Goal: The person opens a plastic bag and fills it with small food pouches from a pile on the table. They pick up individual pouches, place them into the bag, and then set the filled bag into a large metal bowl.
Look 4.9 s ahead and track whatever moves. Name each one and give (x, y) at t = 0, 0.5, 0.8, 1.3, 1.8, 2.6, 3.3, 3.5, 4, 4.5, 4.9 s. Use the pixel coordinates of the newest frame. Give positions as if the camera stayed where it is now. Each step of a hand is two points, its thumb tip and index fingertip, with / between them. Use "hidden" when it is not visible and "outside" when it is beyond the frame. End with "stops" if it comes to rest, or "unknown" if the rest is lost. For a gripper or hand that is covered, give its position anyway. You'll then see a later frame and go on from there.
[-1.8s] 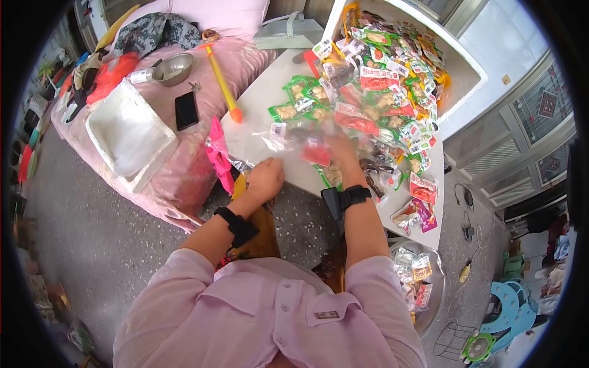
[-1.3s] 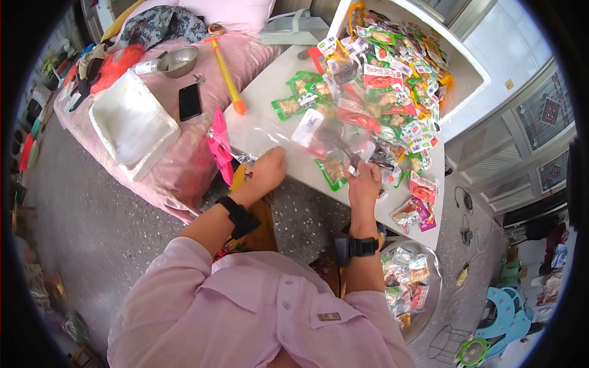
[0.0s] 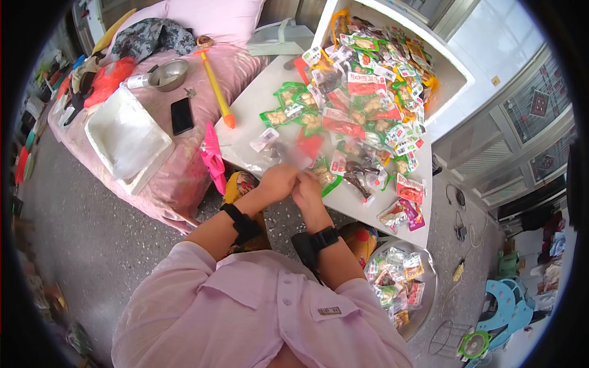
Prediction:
clear plastic bag: (271, 150) (265, 145) (265, 146) (264, 146) (263, 148) (266, 152) (266, 155) (263, 155) (258, 153) stops
clear pouch of dark meat: (280, 153) (270, 144) (268, 145) (269, 145) (264, 146) (268, 147) (266, 144) (262, 142) (266, 144) stops
clear pouch of dark meat: (360, 167) (360, 167) (360, 167) (357, 164) (318, 186) (302, 187) (288, 182) (271, 163) (258, 154) stops
left hand: (295, 176)/(293, 174) (287, 172)/(289, 168) (288, 173)/(288, 169) (286, 173)/(287, 170) (286, 166)/(287, 163) (292, 175)/(292, 173) (288, 179)/(287, 177) (288, 179)/(289, 176) (286, 177)/(288, 174) stops
right hand: (297, 170)/(297, 168) (311, 168)/(310, 163) (375, 186)/(377, 169) (377, 174)/(376, 172) (336, 193)/(332, 190) (307, 182)/(302, 180) (307, 192)/(305, 184) (297, 178)/(295, 173) (284, 179)/(282, 177) (349, 175)/(353, 165) (338, 191)/(347, 174)

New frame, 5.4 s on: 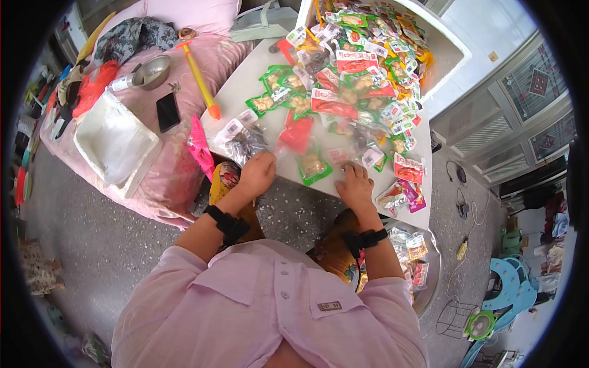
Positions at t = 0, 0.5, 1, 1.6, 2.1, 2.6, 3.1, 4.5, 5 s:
clear plastic bag: (243, 142) (244, 141) (244, 142) (247, 143) (249, 145) (252, 143) (250, 141) (260, 150) (266, 195)
clear pouch of dark meat: (350, 166) (352, 176) (293, 183) (278, 172) (256, 155) (247, 148) (244, 143) hidden hidden
left hand: (272, 164)/(273, 161) (274, 160)/(275, 158) (272, 164)/(274, 160) (275, 166)/(276, 162) (275, 170)/(274, 169) (276, 173)/(277, 168) (278, 175)/(280, 170) (232, 151)/(231, 147) (262, 190)/(263, 195)
right hand: (344, 182)/(349, 167) (359, 182)/(355, 170) (300, 175)/(294, 174) (297, 179)/(291, 165) (284, 180)/(285, 176) (279, 163)/(281, 161) (277, 163)/(277, 161) (298, 141)/(296, 139) (328, 210)/(327, 204)

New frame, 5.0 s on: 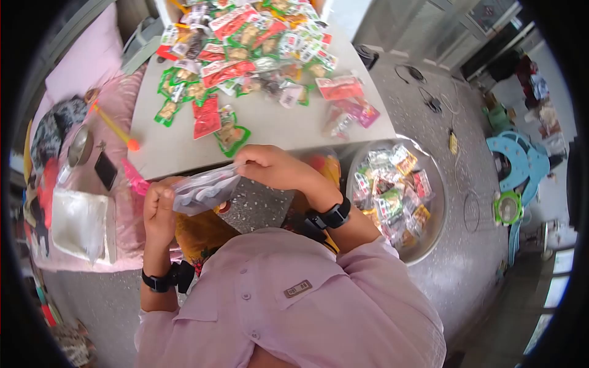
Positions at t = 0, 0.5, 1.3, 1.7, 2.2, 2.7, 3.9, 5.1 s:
clear plastic bag: (205, 190) (232, 213) (407, 198) (408, 200) (403, 181) (403, 181) hidden hidden
clear plastic bag: hidden hidden hidden hidden hidden hidden (73, 226) (162, 161)
left hand: (167, 191)/(174, 195) (226, 191)/(227, 195) (216, 203)/(214, 201) (219, 205)/(218, 202) (228, 213)/(224, 211) (227, 207)/(226, 206) (76, 225)/(78, 228) (183, 176)/(183, 176)
right hand: (241, 174)/(240, 168) (254, 207)/(257, 200) (410, 193)/(409, 196) (407, 203)/(406, 206) (393, 166)/(392, 165) (340, 169)/(342, 165) (311, 170)/(311, 165) (217, 133)/(218, 117)

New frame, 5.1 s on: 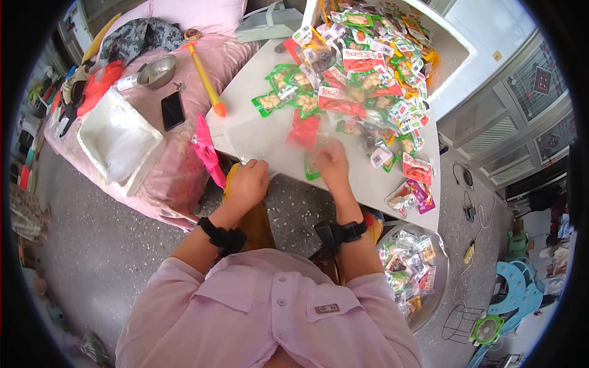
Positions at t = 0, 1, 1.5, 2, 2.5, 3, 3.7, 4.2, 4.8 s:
clear plastic bag: (251, 145) (257, 144) (266, 152) (273, 155) (269, 155) (269, 148) stops
green-edged snack pouch: (315, 164) (322, 160) (338, 178) (324, 170) (301, 164) (279, 141) stops
small green snack pouch: (408, 144) (408, 144) (408, 144) (408, 144) (408, 144) (408, 144) (408, 144) (408, 144) (388, 171)
left hand: (263, 172)/(263, 171) (283, 171)/(281, 169) (291, 173)/(287, 170) (299, 177)/(296, 174) (299, 185)/(296, 182) (292, 177)/(291, 173) (298, 181)/(298, 177) (296, 176)/(294, 173) (296, 176)/(294, 174)
right hand: (317, 155)/(323, 142) (326, 148)/(338, 143) (353, 178)/(356, 172) (324, 181)/(326, 175) (315, 175)/(311, 174) (298, 158)/(296, 153) (260, 198)/(268, 193) (395, 161)/(401, 161) (409, 171)/(409, 167)

